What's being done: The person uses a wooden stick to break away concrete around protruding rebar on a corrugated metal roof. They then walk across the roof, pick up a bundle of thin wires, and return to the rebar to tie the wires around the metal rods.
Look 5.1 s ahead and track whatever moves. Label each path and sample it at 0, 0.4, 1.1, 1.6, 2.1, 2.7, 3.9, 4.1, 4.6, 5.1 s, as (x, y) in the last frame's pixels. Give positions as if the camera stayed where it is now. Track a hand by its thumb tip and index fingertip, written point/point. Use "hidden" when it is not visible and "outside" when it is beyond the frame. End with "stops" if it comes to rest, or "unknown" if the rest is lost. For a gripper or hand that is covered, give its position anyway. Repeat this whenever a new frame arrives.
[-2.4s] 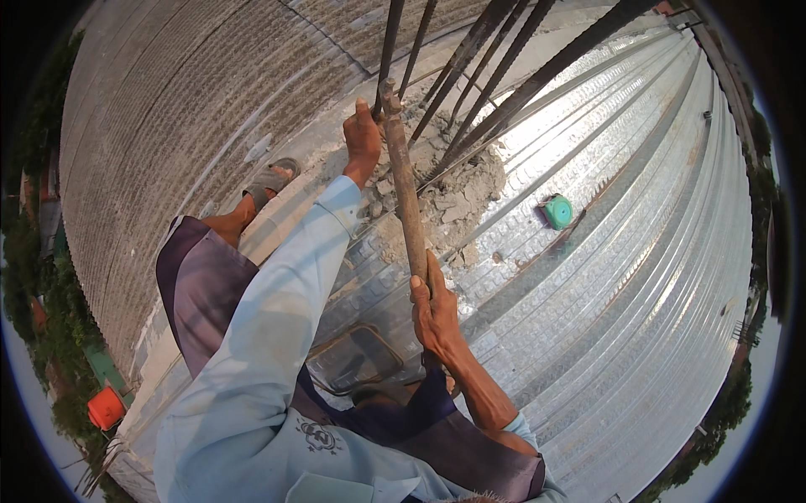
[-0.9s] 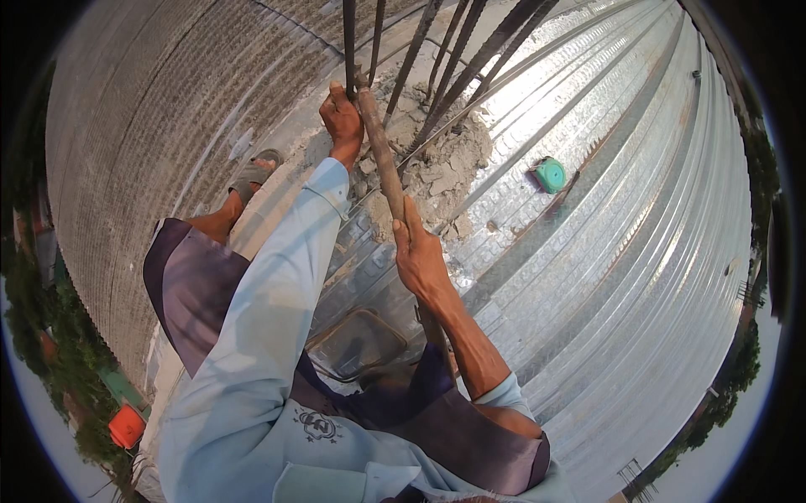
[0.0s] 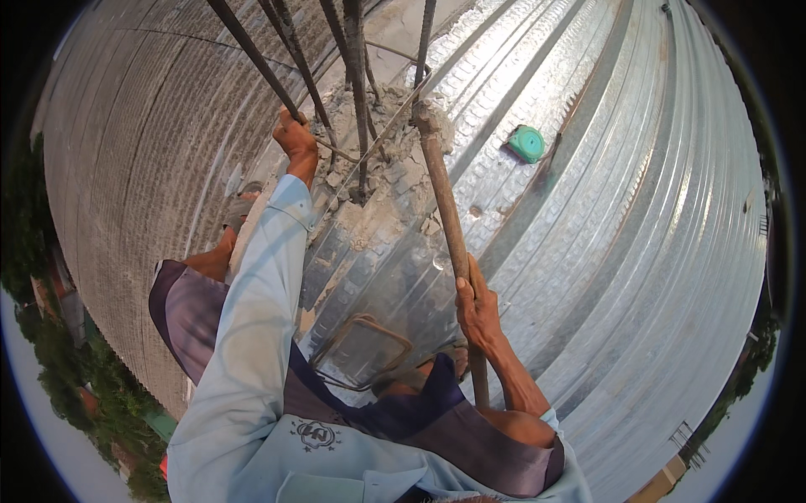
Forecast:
long brown stick with notched tip: (457, 251) (457, 250) (453, 255) (454, 249) (472, 265) (468, 281) (459, 273) (484, 257) (481, 244) (472, 236)
left hand: (281, 107)/(301, 120) (279, 108)/(300, 121) (275, 107)/(297, 118) (281, 102)/(300, 115) (287, 136)/(290, 144) (352, 178)/(326, 152) (344, 148)/(354, 152) (336, 132)/(357, 147) (334, 132)/(345, 149) (333, 135)/(355, 154)
right hand: (460, 280)/(469, 257) (456, 276)/(465, 252) (453, 278)/(459, 255) (452, 282)/(459, 260) (459, 290)/(465, 277) (457, 301)/(467, 274) (451, 287)/(460, 264) (471, 269)/(477, 254) (467, 249)/(475, 231) (462, 246)/(469, 231)

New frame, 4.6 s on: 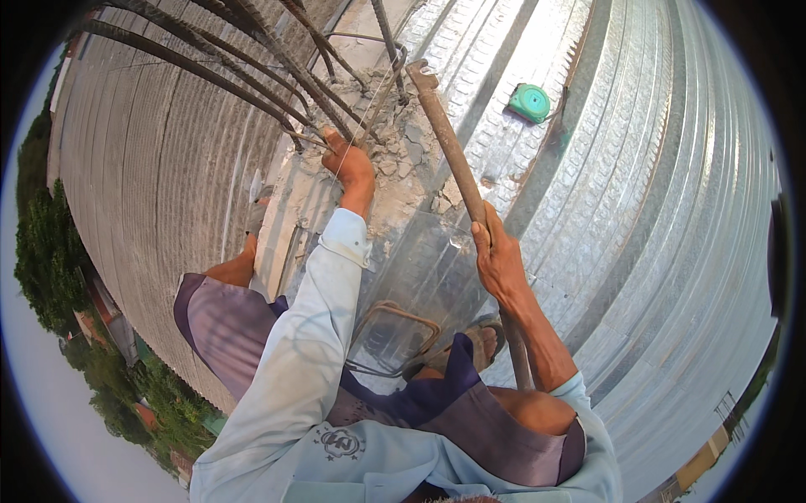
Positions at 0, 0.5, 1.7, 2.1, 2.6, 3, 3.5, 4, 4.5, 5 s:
long brown stick with notched tip: (480, 220) (457, 187) (429, 297) (471, 288) (442, 275) (455, 250) (586, 328) (642, 419) stops
left hand: (325, 127)/(343, 141) (325, 131)/(353, 144) (339, 150)/(361, 145) (353, 146)/(366, 141) (354, 147)/(374, 148) (382, 176)/(365, 159) (334, 318)/(335, 312) (379, 448)/(388, 412) unknown
right hand: (476, 225)/(485, 204) (472, 222)/(481, 204) (489, 263)/(500, 248) (497, 264)/(515, 249) (505, 256)/(521, 251) (498, 264)/(514, 257) (511, 272)/(528, 263) (435, 446)/(444, 444) unknown

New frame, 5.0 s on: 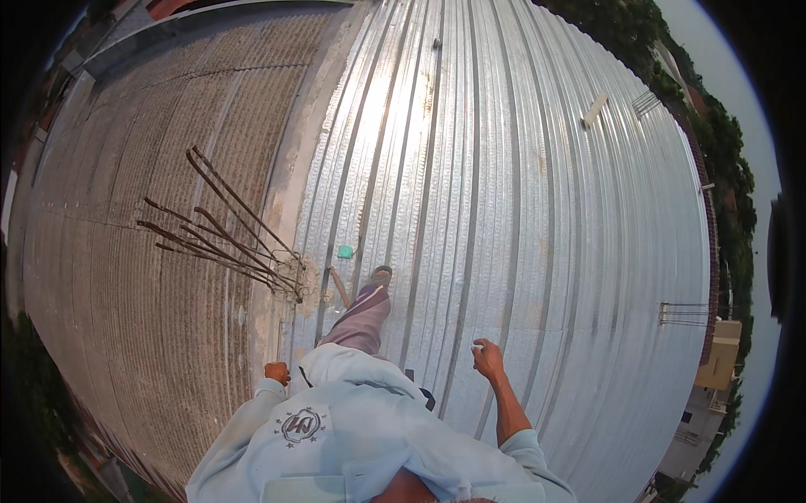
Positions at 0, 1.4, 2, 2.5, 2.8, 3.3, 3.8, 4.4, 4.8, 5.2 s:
left hand: (279, 360)/(279, 361) (470, 158)/(466, 156) (594, 120)/(590, 121) (595, 165)/(590, 164) (621, 154)/(619, 154) (677, 181)/(675, 182) (668, 188)/(666, 188) (692, 176)/(690, 177) (685, 169)/(682, 169) (686, 176)/(684, 177)
right hand: (472, 349)/(475, 343) (592, 205)/(590, 209) (602, 227)/(601, 228) (666, 212)/(664, 213) (665, 216)/(664, 218) (653, 232)/(651, 234) (694, 239)/(692, 239) (688, 230)/(688, 231) (696, 222)/(696, 224) (707, 202)/(706, 203)

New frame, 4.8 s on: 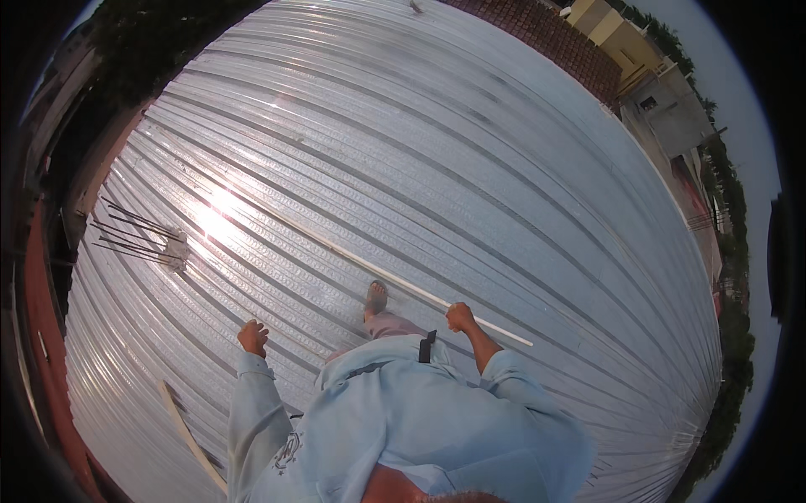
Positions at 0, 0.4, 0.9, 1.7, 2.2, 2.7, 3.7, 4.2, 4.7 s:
bundle of thin rusty wires: hidden (401, 12) (401, 12) (401, 12) (401, 12) (401, 12) (401, 12) (401, 12) outside
left hand: (254, 320)/(257, 319) (283, 272)/(286, 276) (248, 80)/(248, 85) (287, 39)/(288, 44) (296, 9)/(296, 11) outside outside (401, 15)/(402, 15) outside
right hand: (452, 321)/(454, 320) (416, 148)/(415, 147) (395, 142)/(394, 146) outside/(372, 1) (381, 21)/(381, 23) outside/(406, 0) outside outside outside

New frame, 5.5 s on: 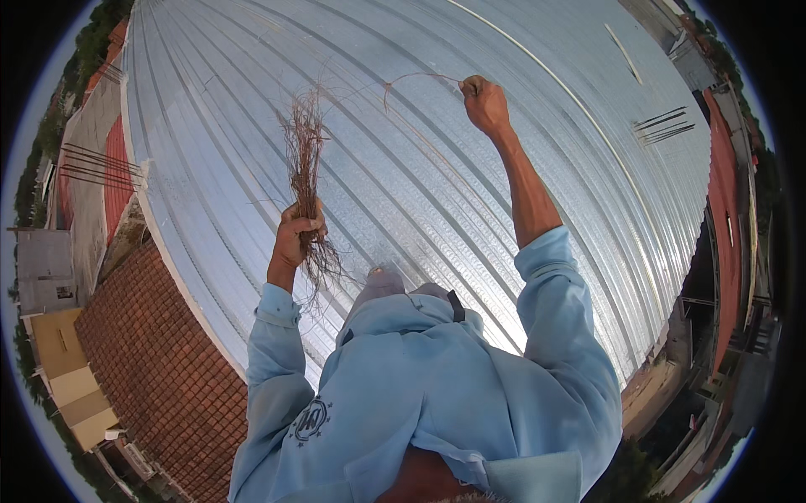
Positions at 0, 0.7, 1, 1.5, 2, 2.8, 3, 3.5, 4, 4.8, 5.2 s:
bundle of thin rusty wires: (306, 195) (368, 39) (388, 22) outside outside outside outside outside outside outside outside
single thin tie wire: (435, 75) (612, 64) (588, 71) (578, 67) hidden hidden hidden hidden hidden outside hidden
left hand: (309, 220)/(315, 203) (374, 37)/(370, 33) (392, 17)/(390, 16) outside (480, 4)/(477, 4) outside outside outside outside outside outside
right hand: (463, 84)/(464, 86) (615, 70)/(613, 67) (595, 62)/(592, 64) (577, 68)/(577, 71) (590, 63)/(591, 65) (585, 17)/(585, 19) (582, 16)/(582, 17) outside outside outside outside

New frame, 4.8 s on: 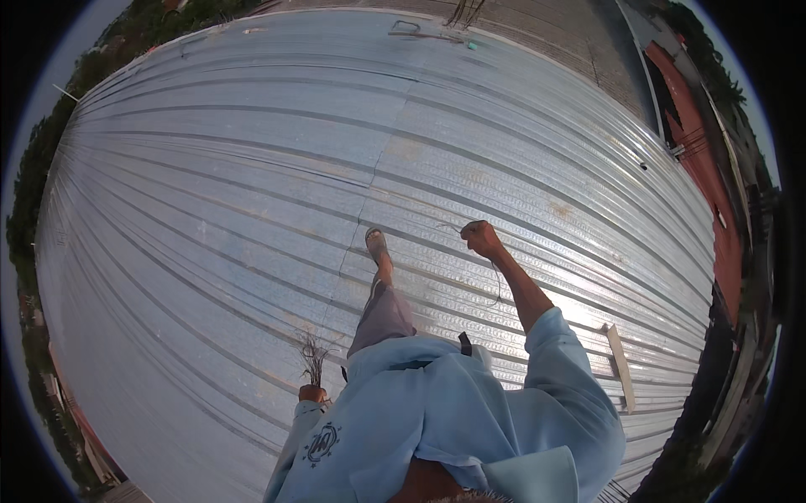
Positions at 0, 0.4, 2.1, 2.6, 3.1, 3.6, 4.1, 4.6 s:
bundle of thin rusty wires: (314, 371) (293, 191) hidden hidden hidden hidden hidden hidden
single thin tie wire: (479, 245) hidden hidden (268, 22) (219, 25) (203, 27) (187, 29) (214, 8)
left hand: (320, 399)/(318, 398) (289, 209)/(289, 212) (238, 61)/(234, 65) (261, 61)/(265, 64) (213, 42)/(218, 44) (195, 31)/(199, 32) (181, 31)/(183, 31) (214, 5)/(215, 6)
right hand: (470, 246)/(467, 249) (461, 193)/(468, 194) (377, 8)/(377, 8) (272, 19)/(275, 19) (219, 23)/(222, 25) (203, 25)/(205, 27) (190, 25)/(189, 28) (212, 7)/(210, 9)

